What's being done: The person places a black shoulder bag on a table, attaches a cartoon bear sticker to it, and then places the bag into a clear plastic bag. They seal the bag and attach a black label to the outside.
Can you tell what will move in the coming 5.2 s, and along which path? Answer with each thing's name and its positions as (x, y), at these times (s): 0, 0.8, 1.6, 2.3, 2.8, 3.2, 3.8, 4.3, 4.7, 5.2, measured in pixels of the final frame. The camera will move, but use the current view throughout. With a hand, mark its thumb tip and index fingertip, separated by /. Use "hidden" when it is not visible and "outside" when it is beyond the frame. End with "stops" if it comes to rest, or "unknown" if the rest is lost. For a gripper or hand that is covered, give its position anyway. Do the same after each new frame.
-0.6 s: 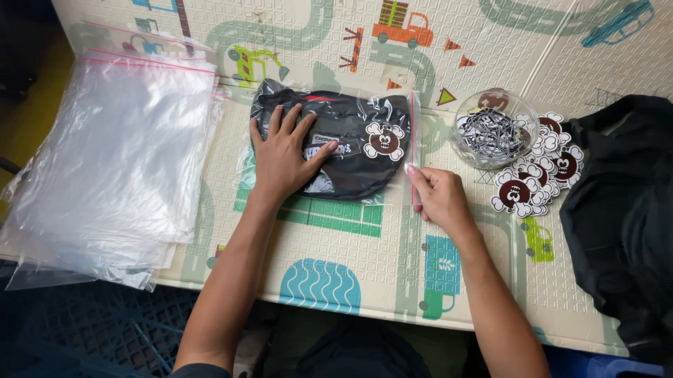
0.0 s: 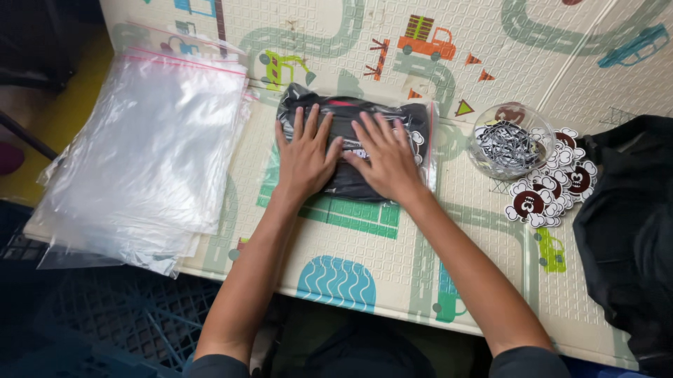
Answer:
black shoulder bag in clear plastic bag: (354, 145) (352, 146) (356, 101) (378, 148) (371, 148) (369, 150) (373, 151) (365, 150) (333, 88) (382, 127)
left hand: (339, 142)/(329, 116) (344, 144)/(330, 115) (328, 148)/(340, 98) (364, 160)/(365, 162) (361, 150)/(357, 119) (352, 143)/(336, 109) (347, 137)/(339, 110) (411, 220)/(414, 149) (309, 116)/(329, 112) (301, 125)/(298, 121)
right hand: (341, 157)/(345, 125) (363, 142)/(377, 114) (431, 117)/(446, 85) (432, 148)/(470, 113) (403, 137)/(429, 117) (398, 152)/(423, 130) (409, 167)/(416, 140) (441, 151)/(449, 121) (427, 148)/(425, 134) (420, 154)/(429, 145)

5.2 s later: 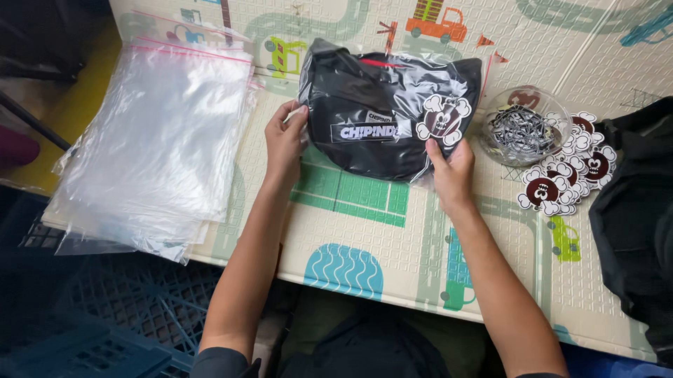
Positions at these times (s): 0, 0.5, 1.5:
black shoulder bag in clear plastic bag: (389, 111) (341, 120) (99, 233)
left hand: (307, 110)/(304, 106) (273, 112)/(267, 104) outside
right hand: (428, 138)/(438, 129) (419, 117)/(419, 107) (194, 163)/(194, 152)

